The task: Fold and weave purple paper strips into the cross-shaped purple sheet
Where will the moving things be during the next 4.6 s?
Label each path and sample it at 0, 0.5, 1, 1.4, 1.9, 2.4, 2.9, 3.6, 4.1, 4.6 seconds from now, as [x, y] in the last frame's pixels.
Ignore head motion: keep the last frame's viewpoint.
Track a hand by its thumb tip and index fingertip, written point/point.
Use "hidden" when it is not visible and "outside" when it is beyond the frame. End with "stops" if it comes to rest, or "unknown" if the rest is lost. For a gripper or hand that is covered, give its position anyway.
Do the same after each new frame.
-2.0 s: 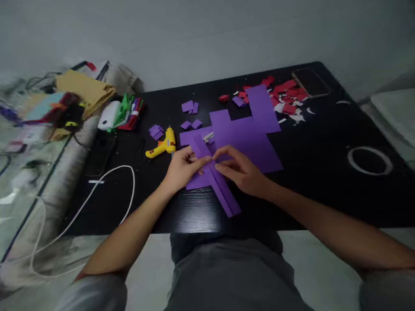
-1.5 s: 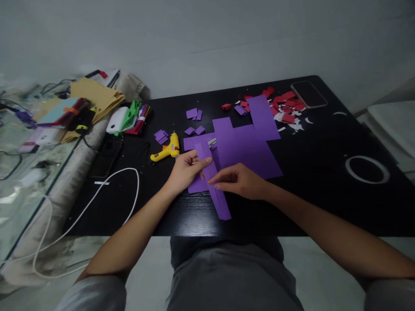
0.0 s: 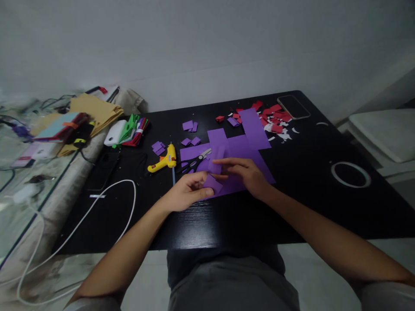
long purple paper strips: [217, 171] [222, 179] [217, 171] [213, 171] [213, 172] [215, 169] [213, 169] [215, 170] [217, 166] [215, 169]
left hand: [216, 192]/[213, 191] [227, 194]/[229, 195] [218, 181]/[213, 182] [215, 179]/[208, 183] [214, 177]/[209, 186] [212, 173]/[207, 182] [213, 177]/[202, 185] [213, 182]/[205, 184] [214, 181]/[210, 178] [213, 180]/[209, 174]
right hand: [226, 167]/[213, 164] [219, 167]/[215, 160] [215, 171]/[215, 168] [222, 164]/[210, 169] [217, 168]/[219, 165] [222, 162]/[224, 160] [221, 164]/[223, 161] [220, 165]/[223, 161] [224, 159]/[226, 157] [220, 163]/[223, 160]

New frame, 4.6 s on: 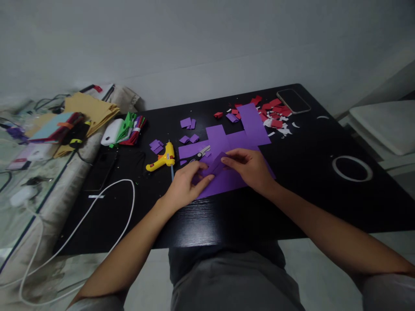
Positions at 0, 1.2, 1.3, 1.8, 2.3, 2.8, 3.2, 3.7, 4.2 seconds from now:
long purple paper strips: [213, 167] [216, 177] [216, 178] [216, 178] [216, 178] [216, 178] [216, 178] [210, 171] [209, 170]
right hand: [219, 160]/[221, 157] [214, 169]/[214, 165] [215, 169]/[213, 165] [215, 170]/[214, 165] [215, 171]/[214, 166] [216, 171]/[215, 165] [216, 171]/[215, 166] [213, 176]/[215, 166] [212, 176]/[211, 175]

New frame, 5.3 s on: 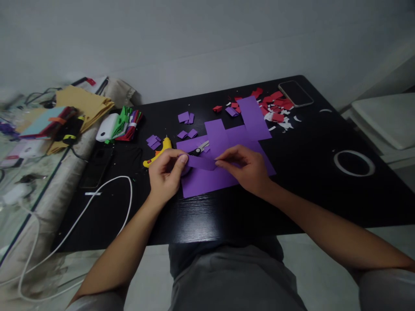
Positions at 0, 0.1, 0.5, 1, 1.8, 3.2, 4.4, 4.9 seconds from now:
long purple paper strips: [200, 162] [201, 163] [204, 165] [202, 165] [200, 164] [206, 163] [216, 175] [217, 176]
left hand: [186, 157]/[186, 158] [186, 157]/[186, 158] [192, 158]/[190, 160] [191, 158]/[189, 160] [188, 158]/[187, 163] [197, 161]/[195, 160] [210, 181]/[207, 183] [211, 177]/[208, 179]

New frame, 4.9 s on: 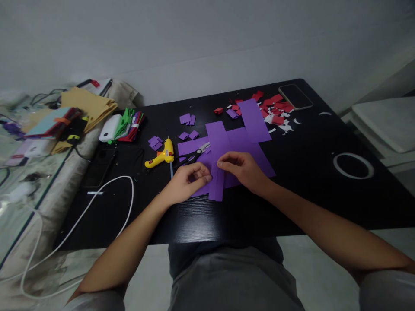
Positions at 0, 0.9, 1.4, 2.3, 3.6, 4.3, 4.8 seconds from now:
long purple paper strips: [217, 177] [214, 184] [216, 187] [210, 191] [206, 191] [207, 192] [201, 201]
right hand: [216, 164]/[218, 166] [210, 177]/[212, 177] [211, 179]/[212, 180] [212, 176]/[213, 175] [214, 176]/[215, 175] [211, 177]/[213, 176] [212, 184]/[210, 182]

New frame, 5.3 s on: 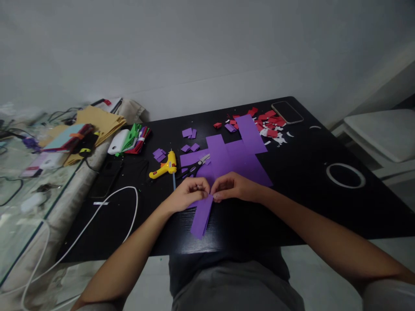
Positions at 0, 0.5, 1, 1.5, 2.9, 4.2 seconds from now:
long purple paper strips: [202, 215] [203, 214] [205, 208] [206, 203] [214, 182] [207, 179]
left hand: [208, 195]/[205, 197] [208, 194]/[205, 196] [208, 187]/[205, 190] [207, 184]/[205, 188] [205, 173]/[206, 180] [206, 178]/[203, 176]
right hand: [213, 198]/[211, 196] [213, 196]/[211, 194] [211, 189]/[212, 188] [212, 188]/[212, 187] [212, 179]/[215, 177] [211, 180]/[213, 177]

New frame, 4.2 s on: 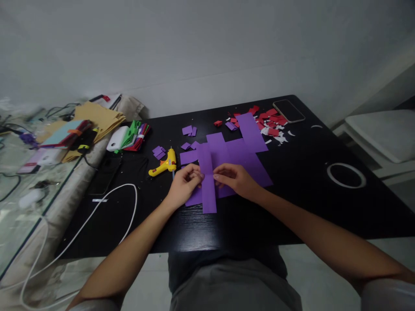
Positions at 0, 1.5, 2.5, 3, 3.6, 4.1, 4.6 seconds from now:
long purple paper strips: [207, 178] [207, 177] [211, 187] [216, 189] [214, 188] [210, 188] [217, 187]

